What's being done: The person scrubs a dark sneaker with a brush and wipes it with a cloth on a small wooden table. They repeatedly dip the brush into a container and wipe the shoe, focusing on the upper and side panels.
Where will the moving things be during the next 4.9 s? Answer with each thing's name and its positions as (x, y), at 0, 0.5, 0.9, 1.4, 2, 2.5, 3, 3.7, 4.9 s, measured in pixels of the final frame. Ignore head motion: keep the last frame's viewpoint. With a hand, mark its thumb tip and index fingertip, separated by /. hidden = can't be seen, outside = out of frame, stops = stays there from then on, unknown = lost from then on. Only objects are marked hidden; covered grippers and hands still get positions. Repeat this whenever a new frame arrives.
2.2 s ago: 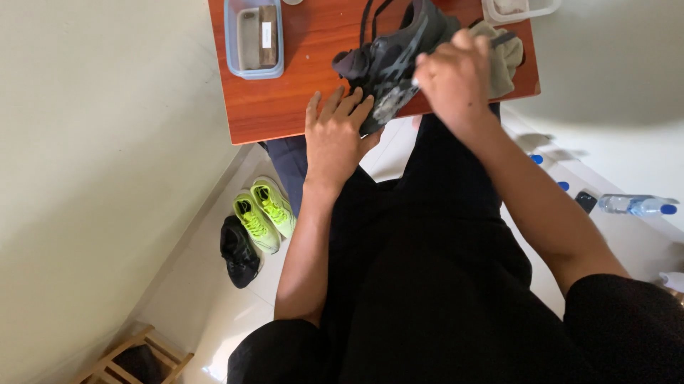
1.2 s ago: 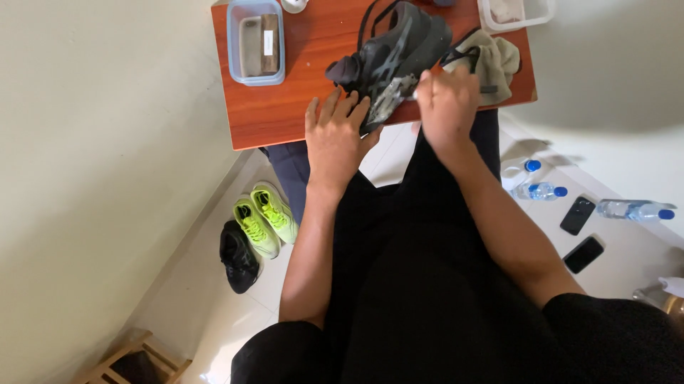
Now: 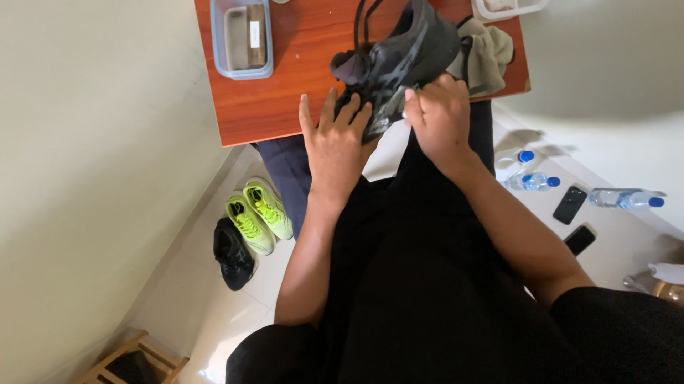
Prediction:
dark grey sneaker: (394, 66) (380, 60) (379, 57) (387, 63) (390, 62) (389, 58) (386, 59) (383, 60) (378, 59)
black toothbrush: (433, 101) (436, 83) (454, 60) (431, 77) (451, 76) (453, 75) (422, 95) (436, 69) (429, 75)
left hand: (377, 131)/(371, 107) (370, 121)/(356, 95) (371, 124)/(359, 96) (370, 133)/(362, 101) (374, 130)/(366, 102) (374, 121)/(362, 98) (374, 119)/(359, 94) (376, 115)/(358, 97) (365, 119)/(357, 93)
right hand: (406, 90)/(421, 117) (424, 61)/(431, 90) (425, 42)/(438, 73) (395, 70)/(413, 98) (427, 56)/(439, 89) (433, 52)/(442, 86) (404, 79)/(417, 110) (396, 60)/(413, 86) (400, 65)/(415, 92)

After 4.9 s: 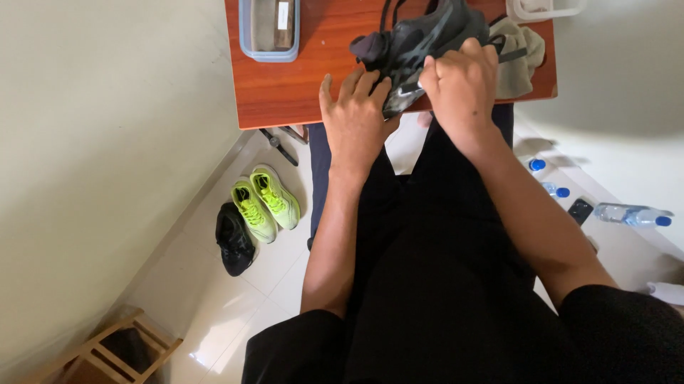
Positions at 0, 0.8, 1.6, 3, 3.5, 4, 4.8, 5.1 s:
black toothbrush: (462, 71) (467, 65) (467, 89) (477, 88) (467, 97) (499, 56) (493, 59) (482, 59)
right hand: (433, 59)/(445, 88) (429, 49)/(442, 80) (453, 66)/(451, 104) (463, 67)/(457, 100) (446, 70)/(451, 100) (465, 37)/(478, 69) (455, 39)/(467, 68) (439, 45)/(455, 65)

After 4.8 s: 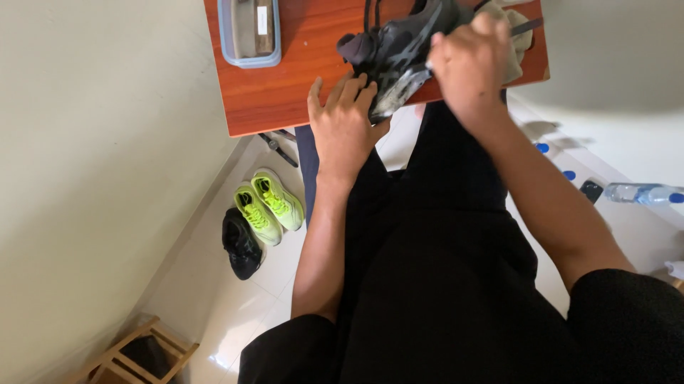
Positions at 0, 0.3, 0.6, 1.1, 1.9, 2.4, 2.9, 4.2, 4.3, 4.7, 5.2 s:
black toothbrush: (478, 48) (467, 49) (493, 32) (474, 40) (466, 61) (474, 49) (467, 50) (479, 43) (451, 60) (439, 75) (447, 70)
right hand: (437, 31)/(453, 60) (421, 38)/(440, 58) (448, 14)/(458, 45) (434, 23)/(452, 55) (443, 42)/(449, 75) (461, 25)/(461, 56) (432, 30)/(444, 62) (454, 10)/(463, 49) (431, 40)/(441, 77) (422, 51)/(430, 83) (439, 45)/(437, 81)

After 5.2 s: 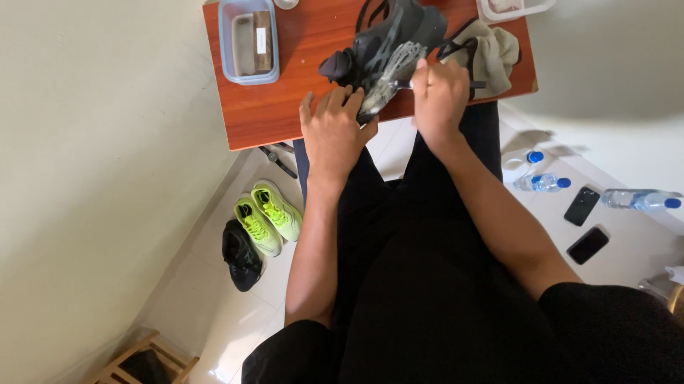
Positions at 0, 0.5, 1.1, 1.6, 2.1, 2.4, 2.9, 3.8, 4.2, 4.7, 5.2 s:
black toothbrush: (438, 84) (478, 45) (441, 51) (472, 31) (486, 33) (442, 66) (427, 98) (455, 75) (444, 59) (459, 39) (450, 58)
right hand: (430, 61)/(429, 94) (452, 22)/(454, 57) (409, 35)/(429, 73) (443, 8)/(448, 28) (444, 10)/(456, 33) (408, 47)/(426, 73) (398, 77)/(412, 103) (438, 55)/(445, 91) (403, 55)/(426, 79) (417, 32)/(440, 60) (415, 39)/(432, 68)

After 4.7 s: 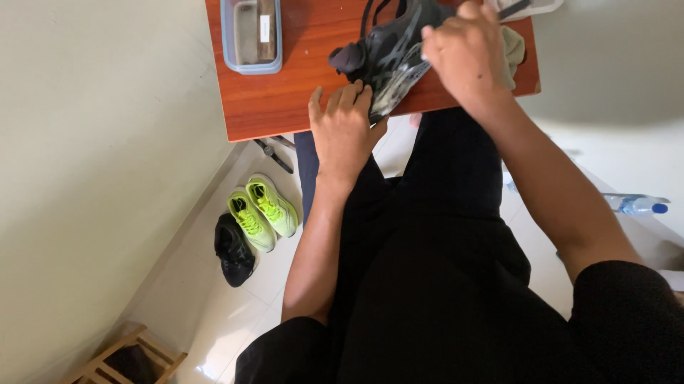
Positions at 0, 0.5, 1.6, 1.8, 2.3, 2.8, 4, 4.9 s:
dark grey sneaker: (391, 58) (391, 57) (383, 57) (378, 54) stops
black toothbrush: (468, 34) (458, 54) (457, 66) (468, 64) (518, 49) (543, 10) outside outside
beige cloth with dark trim: (512, 53) (512, 53) (512, 53) (512, 53) (512, 53) (494, 49) (492, 37) (477, 70)
left hand: (383, 113)/(368, 92) (382, 113)/(366, 90) (373, 116)/(359, 83) (373, 117)/(353, 74) (473, 82)/(449, 13) (471, 49)/(489, 22) (500, 48)/(508, 23) (470, 112)/(463, 103)
right hand: (425, 26)/(447, 55) (423, 33)/(438, 64) (437, 43)/(445, 78) (448, 38)/(459, 76) (512, 52)/(504, 47) (542, 3)/outside outside (532, 14)/(556, 23)

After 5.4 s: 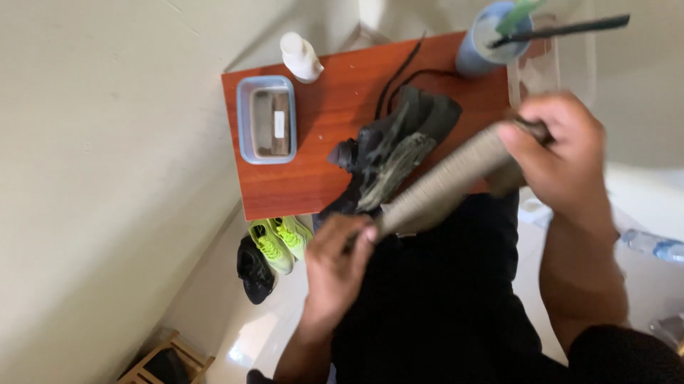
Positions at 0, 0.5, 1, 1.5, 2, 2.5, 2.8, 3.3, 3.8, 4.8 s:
beige cloth with dark trim: (454, 179) (407, 153) (409, 158) (410, 153) (410, 147) (404, 152) (404, 146) (402, 144) (406, 145) (420, 128)
left hand: (374, 232)/(370, 225) (367, 212)/(357, 199) (374, 215)/(355, 197) (375, 216)/(357, 197) (368, 213)/(356, 199) (371, 215)/(351, 199) (354, 229)/(328, 226) (354, 235)/(336, 228) (356, 235)/(338, 224) (354, 233)/(336, 221)
right hand: (506, 132)/(520, 127) (368, 244)/(361, 213) (392, 200)/(390, 163) (386, 211)/(396, 156) (359, 254)/(354, 219) (418, 166)/(422, 128) (340, 239)/(333, 228) (331, 227)/(331, 221) (354, 224)/(346, 218) (393, 193)/(379, 183)

